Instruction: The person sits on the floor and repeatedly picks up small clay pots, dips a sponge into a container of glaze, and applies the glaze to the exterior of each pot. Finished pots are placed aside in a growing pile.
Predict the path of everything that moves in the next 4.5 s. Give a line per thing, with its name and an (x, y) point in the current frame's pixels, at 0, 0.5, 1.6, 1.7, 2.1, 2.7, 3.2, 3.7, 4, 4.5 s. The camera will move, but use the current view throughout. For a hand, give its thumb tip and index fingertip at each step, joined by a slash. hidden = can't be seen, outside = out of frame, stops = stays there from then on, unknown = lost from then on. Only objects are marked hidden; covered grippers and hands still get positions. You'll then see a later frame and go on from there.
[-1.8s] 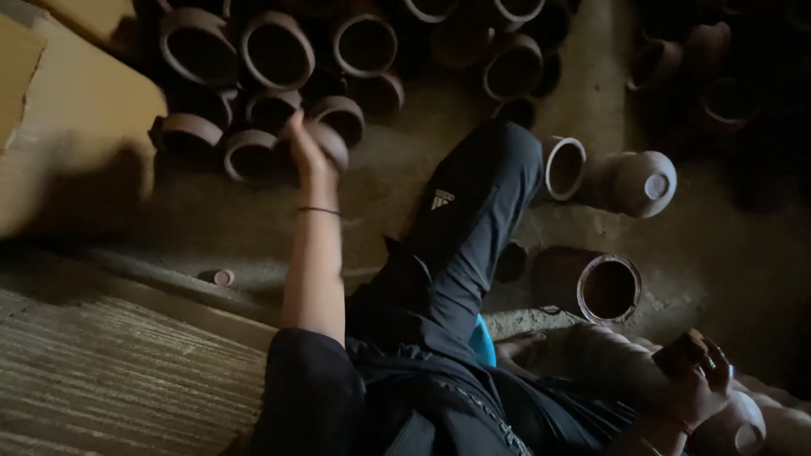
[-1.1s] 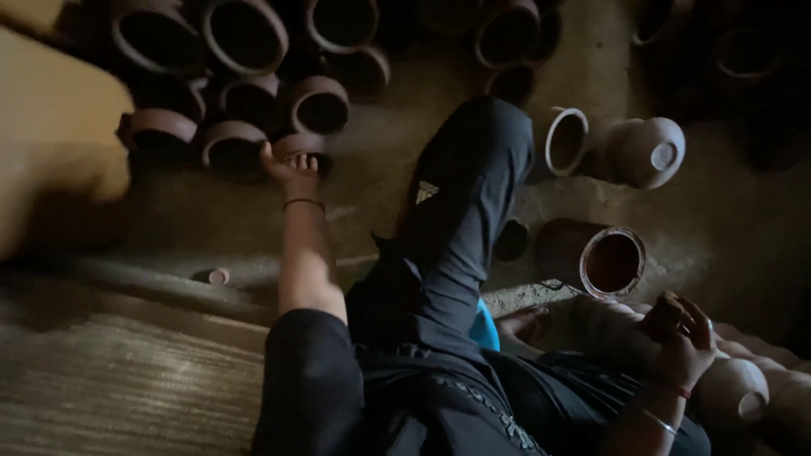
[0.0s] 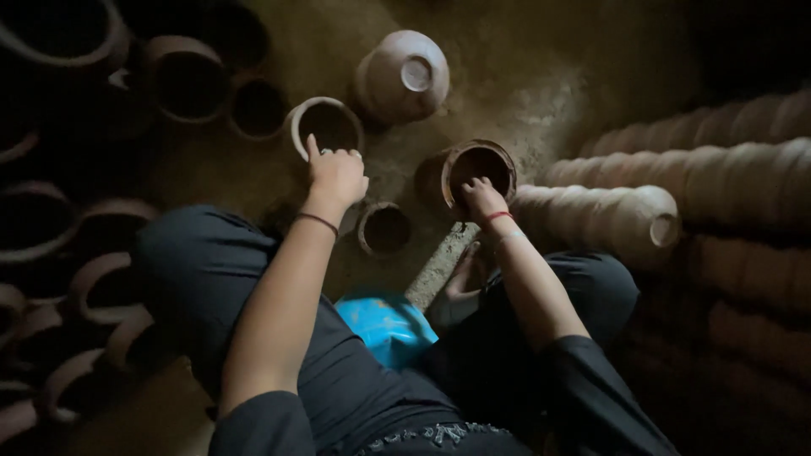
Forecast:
brown glaze-soaked sponge: (470, 193) (484, 170) (523, 143) (522, 144) (506, 139) (469, 148) (469, 155) hidden hidden hidden
small clay pot: (408, 75) (397, 71) (394, 81) (396, 87) (383, 188) (349, 214) (365, 217) (499, 229) stops
left hand: (360, 178)/(350, 158) (391, 109)/(355, 79) (400, 101)/(343, 81) (405, 107)/(343, 79) (393, 218)/(378, 185) (351, 243)/(363, 238) (372, 253)/(367, 241) (580, 410)/(554, 407) (596, 447)/(561, 431) (585, 368)/(567, 402)
right hand: (468, 201)/(465, 191) (486, 168)/(477, 158) (508, 143)/(515, 141) (509, 141)/(516, 138) (493, 135)/(495, 133) (467, 152)/(470, 143) (472, 161)/(472, 150) stops

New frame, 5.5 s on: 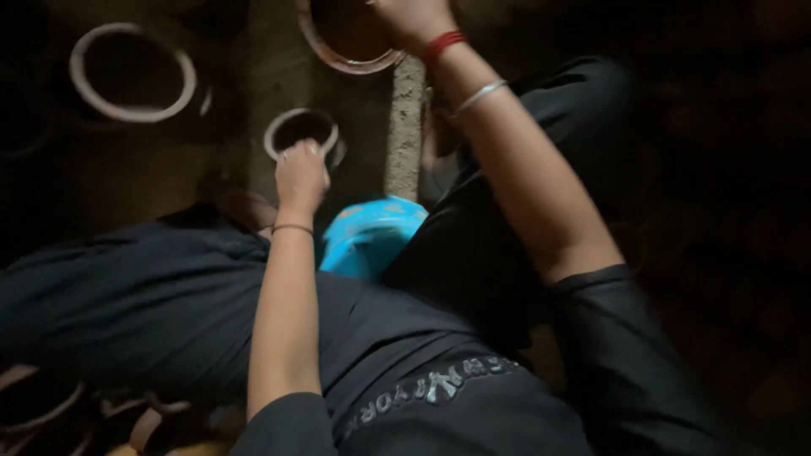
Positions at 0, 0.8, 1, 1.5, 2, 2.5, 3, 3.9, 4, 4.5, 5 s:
brown glaze-soaked sponge: hidden (308, 155) (280, 152) (341, 134) (350, 126) (348, 134) (351, 136) (293, 185) (305, 114) (274, 129) (298, 130)
small clay pot: (303, 139) (288, 163) (274, 155) (288, 162) (297, 151) (301, 162) (298, 161) (271, 156) (272, 157) (256, 139) (251, 142)
left hand: (316, 161)/(315, 159) (229, 151)/(263, 128) (221, 162)/(257, 142) (199, 163)/(275, 149) (196, 161)/(268, 148) (239, 161)/(268, 154) (233, 170)/(265, 142) (220, 138)/(297, 161) (229, 149)/(301, 165) (213, 160)/(282, 151) (208, 160)/(272, 137)
right hand: outside (316, 163)/(292, 143) (299, 185)/(281, 168) (342, 150)/(331, 124) (354, 139)/(331, 101) (355, 140)/(326, 103) (358, 145)/(332, 107) (308, 195)/(275, 186) (305, 147)/(272, 123) (288, 155)/(250, 125) (305, 162)/(276, 141)

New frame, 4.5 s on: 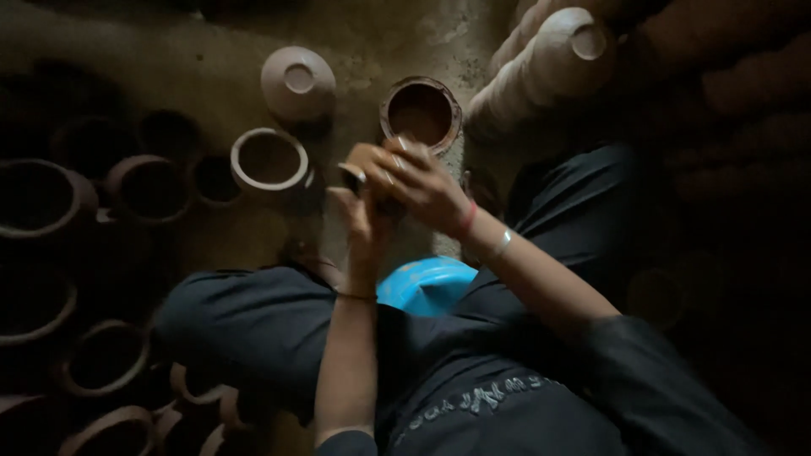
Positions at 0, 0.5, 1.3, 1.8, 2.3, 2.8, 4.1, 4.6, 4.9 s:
brown glaze-soaked sponge: (384, 171) (400, 171) (418, 192) (415, 183) (432, 189) (492, 147) (444, 127) (448, 154) (421, 174)
small clay pot: (371, 179) (369, 180) (357, 180) (363, 178) (393, 184) (394, 208) (398, 196) stops
left hand: (332, 197)/(375, 192) (329, 197)/(370, 182) (285, 204)/(330, 164) (297, 203)/(337, 163) (354, 193)/(371, 172) (365, 192)/(376, 196) (241, 153)/(242, 144) (230, 154)/(235, 143) (238, 149)/(249, 139)
right hand: (390, 190)/(370, 168) (402, 195)/(386, 179) (408, 203)/(386, 189) (408, 199)/(393, 184) (439, 201)/(423, 184) (490, 150)/(487, 126) (443, 139)/(425, 124) (460, 150)/(440, 135) (427, 164)/(413, 157)

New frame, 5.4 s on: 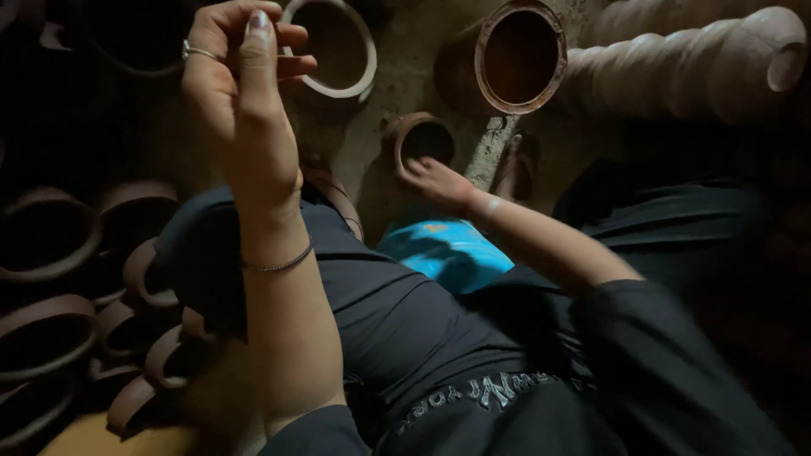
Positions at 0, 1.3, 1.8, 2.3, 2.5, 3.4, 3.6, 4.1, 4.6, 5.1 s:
brown glaze-soaked sponge: (413, 174) (400, 136) (530, 112) (683, 54) (696, 52) (515, 119) (522, 99) (519, 87) (532, 62) (537, 73)
small clay pot: (423, 144) (423, 144) (423, 144) (420, 143) (417, 143) (465, 175) (469, 181) outside (105, 310) (116, 313)
left hand: (251, 25)/(280, 15) (288, 26)/(316, 28) (369, 66)/(371, 75) (431, 187)/(424, 185) (426, 178)/(422, 181) (403, 130)/(449, 159) (368, 130)/(441, 159) outside (58, 347)/(109, 296) (77, 351)/(116, 311)
right hand: (422, 189)/(404, 177) (410, 158)/(396, 143) (537, 117)/(526, 99) (718, 53)/(722, 4) (734, 54)/(737, 3) (525, 144)/(510, 134) (519, 123)/(504, 99) (526, 95)/(514, 54) (549, 56)/(549, 20) (552, 68)/(551, 31)

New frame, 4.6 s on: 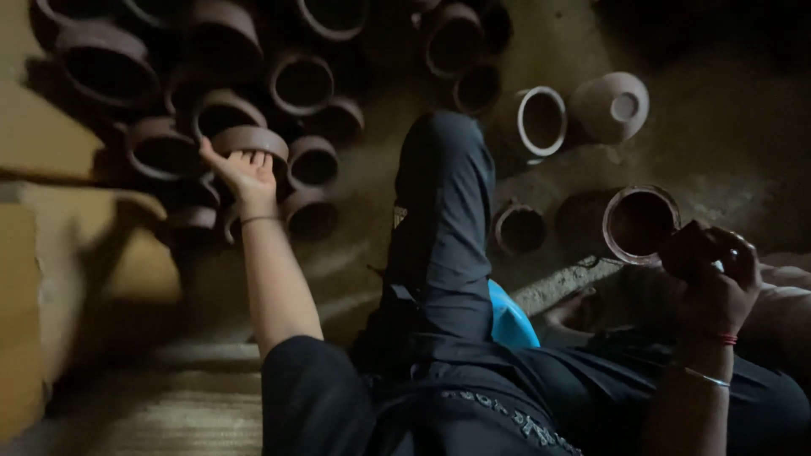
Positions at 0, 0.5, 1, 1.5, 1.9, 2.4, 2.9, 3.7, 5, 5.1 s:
brown glaze-soaked sponge: (687, 251) (681, 260) (675, 258) (640, 257) (628, 242) (670, 237) (676, 238) (641, 234) (615, 239) (630, 244)
small clay pot: (250, 149) (247, 157) (239, 157) (289, 189) stops
small clay pot: (540, 122) (540, 122) (540, 122) (564, 115) (527, 122) (522, 124) (529, 121) (557, 203) (554, 223) (555, 221)
left hand: (200, 141)/(240, 144) (199, 155)/(228, 156) (257, 117)/(225, 118) (596, 141)/(600, 114) (528, 163)/(522, 164) (523, 158)/(523, 157) (535, 137)/(524, 144) (554, 166)/(568, 180) (567, 184)/(552, 215) (568, 184)/(540, 211)
right hand: (701, 255)/(719, 237) (695, 264)/(711, 244) (693, 255)/(698, 238) (651, 252)/(653, 240) (625, 244)/(628, 229) (682, 231)/(678, 213) (667, 238)/(676, 235) (634, 246)/(654, 224) (612, 246)/(623, 220) (622, 246)/(634, 220)

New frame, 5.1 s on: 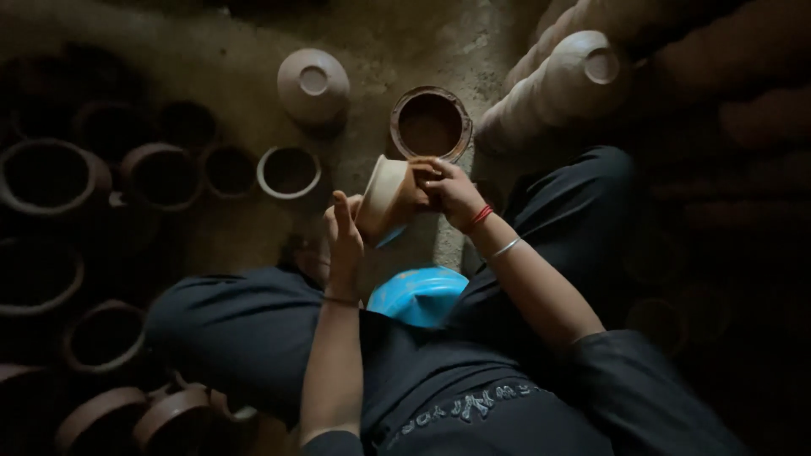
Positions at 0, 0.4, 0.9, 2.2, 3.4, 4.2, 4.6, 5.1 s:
brown glaze-soaked sponge: (424, 179) (407, 188) (396, 206) (371, 294) (383, 185) (415, 170) (416, 178) (430, 173)
small clay pot: (388, 200) (382, 218) (372, 228) (389, 221) (382, 232) (378, 208) (378, 187) (384, 178)
left hand: (338, 194)/(361, 216) (336, 200)/(363, 194) (333, 184)/(366, 221) (348, 193)/(383, 200) (347, 191)/(365, 182) (329, 189)/(374, 180) (355, 197)/(391, 176) (369, 202)/(394, 174)
right hand: (420, 186)/(407, 162) (417, 198)/(399, 175) (401, 228)/(387, 200) (325, 405)/(232, 388) (398, 212)/(367, 161) (426, 189)/(411, 155) (401, 200)/(389, 174) (412, 193)/(399, 174)

